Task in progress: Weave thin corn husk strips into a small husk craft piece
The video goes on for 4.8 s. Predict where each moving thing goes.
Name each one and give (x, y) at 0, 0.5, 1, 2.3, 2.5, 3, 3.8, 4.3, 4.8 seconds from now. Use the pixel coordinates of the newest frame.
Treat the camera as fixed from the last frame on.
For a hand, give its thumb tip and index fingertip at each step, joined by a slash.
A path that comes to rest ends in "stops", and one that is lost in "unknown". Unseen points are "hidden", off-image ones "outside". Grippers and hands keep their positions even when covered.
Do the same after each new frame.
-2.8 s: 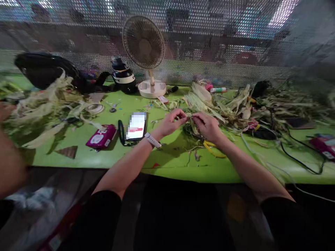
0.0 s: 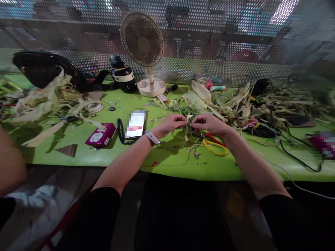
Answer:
small woven corn husk piece: (188, 123) (188, 119) (186, 119) (192, 121) (193, 120) (191, 120) (188, 116) (187, 121) (185, 120)
left hand: (191, 124)/(187, 125) (188, 118)/(185, 113) (188, 115)/(186, 118) (191, 124)/(191, 125) (193, 125)/(192, 120) (186, 123)/(188, 121) (187, 117)/(186, 118) stops
right hand: (190, 127)/(192, 128) (191, 122)/(194, 122) (188, 120)/(189, 119) (192, 114)/(196, 117) (197, 108)/(200, 113) (196, 109)/(200, 114) (196, 113)/(197, 115) (192, 122)/(190, 123) (191, 122)/(190, 124)

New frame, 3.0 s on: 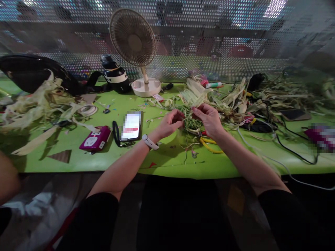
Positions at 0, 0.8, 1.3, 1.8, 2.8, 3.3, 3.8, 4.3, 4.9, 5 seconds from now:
small woven corn husk piece: (187, 119) (184, 115) (184, 120) (181, 119) (173, 110) (180, 113) (185, 115) (182, 116) stops
left hand: (183, 123)/(184, 120) (183, 116)/(182, 117) (183, 117)/(184, 117) (182, 117)/(184, 117) (170, 101)/(170, 96) (179, 112)/(181, 110) (185, 116)/(183, 122) (185, 116)/(178, 123) (182, 120)/(181, 119) (182, 120)/(181, 120)
right hand: (191, 108)/(196, 113) (192, 112)/(193, 113) (188, 121)/(187, 122) (187, 121)/(187, 123) (185, 116)/(183, 119) (182, 117)/(184, 122) (178, 120)/(184, 126) (183, 122)/(184, 123) (183, 123)/(185, 127) (184, 121)/(186, 126)

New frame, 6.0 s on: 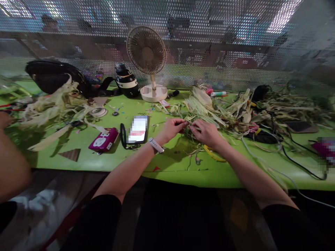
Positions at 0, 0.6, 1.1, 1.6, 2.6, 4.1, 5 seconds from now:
small woven corn husk piece: (188, 123) (188, 123) (191, 122) (191, 123) (192, 126) (183, 116) (183, 119)
left hand: (193, 125)/(188, 127) (187, 125)/(188, 126) (193, 123)/(188, 127) (194, 128)/(189, 131) (193, 131)/(193, 130) (181, 114)/(180, 114) (183, 113)/(179, 115)
right hand: (190, 128)/(191, 129) (190, 125)/(192, 127) (190, 123)/(193, 123) (194, 125)/(191, 123) (191, 126)/(191, 128) (194, 125)/(193, 120) (191, 131)/(187, 128)

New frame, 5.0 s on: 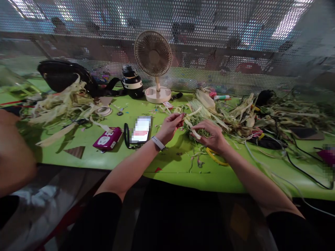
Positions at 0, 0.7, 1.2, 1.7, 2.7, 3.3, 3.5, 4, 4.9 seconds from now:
small woven corn husk piece: (186, 121) (199, 127) (200, 128) (200, 129) (189, 121) (187, 121) (186, 119) (188, 121) (193, 122)
left hand: (187, 115)/(182, 117) (199, 129)/(193, 133) (201, 132)/(196, 135) (202, 135)/(197, 135) (190, 122)/(185, 122) (189, 122)/(183, 123) (189, 120)/(183, 121) (188, 121)/(183, 121) (194, 126)/(193, 126)
right hand: (194, 133)/(190, 130) (202, 126)/(197, 124) (203, 121)/(199, 121) (203, 121)/(198, 122) (204, 122)/(200, 120) (197, 124)/(194, 124) (196, 126)/(194, 126) (196, 128)/(193, 127) (199, 124)/(198, 124)

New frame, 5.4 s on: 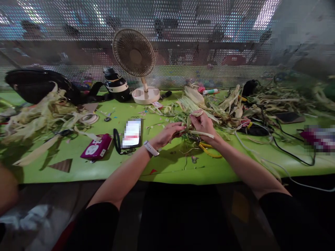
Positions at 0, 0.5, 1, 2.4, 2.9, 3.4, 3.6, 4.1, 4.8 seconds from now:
small woven corn husk piece: (188, 128) (180, 120) (182, 122) (183, 123) (185, 123) (185, 126) (185, 125) (182, 123) (178, 122)
left hand: (186, 127)/(185, 129) (181, 121)/(179, 122) (187, 125)/(182, 129) (187, 128)/(181, 123) (187, 130)/(183, 125) (186, 132)/(185, 126) (183, 124)/(183, 123) (183, 121)/(179, 124) (179, 116)/(174, 120)
right hand: (189, 116)/(192, 118) (190, 120)/(191, 117) (192, 119)/(191, 116) (185, 125)/(186, 124) (187, 126)/(185, 121) (187, 127)/(186, 114) (187, 126)/(187, 111) (191, 123)/(185, 115) (188, 123)/(186, 123)

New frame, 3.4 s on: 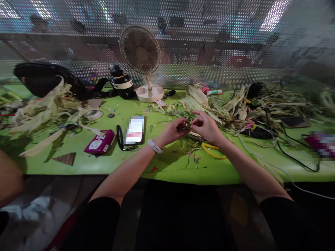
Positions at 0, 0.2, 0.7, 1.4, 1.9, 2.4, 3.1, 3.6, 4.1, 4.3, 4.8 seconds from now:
small woven corn husk piece: (188, 125) (188, 124) (186, 122) (182, 121) (181, 119) (180, 119) (187, 122) (183, 119) (184, 121) (185, 122) (185, 124)
left hand: (189, 131)/(188, 126) (186, 123)/(187, 122) (187, 121)/(182, 123) (183, 115)/(178, 119) (181, 114)/(177, 118) (180, 113)/(175, 116) (187, 122)/(186, 123) (183, 118)/(182, 115) (182, 118)/(180, 121) (186, 120)/(181, 120) (185, 123)/(183, 124)
right hand: (190, 127)/(190, 113) (190, 125)/(191, 110) (194, 123)/(189, 114) (192, 122)/(189, 123) (192, 120)/(192, 122) (199, 113)/(198, 114) (194, 118)/(194, 117) (196, 116)/(195, 115) (194, 118)/(193, 117) (190, 121)/(190, 120) (191, 119)/(190, 119)

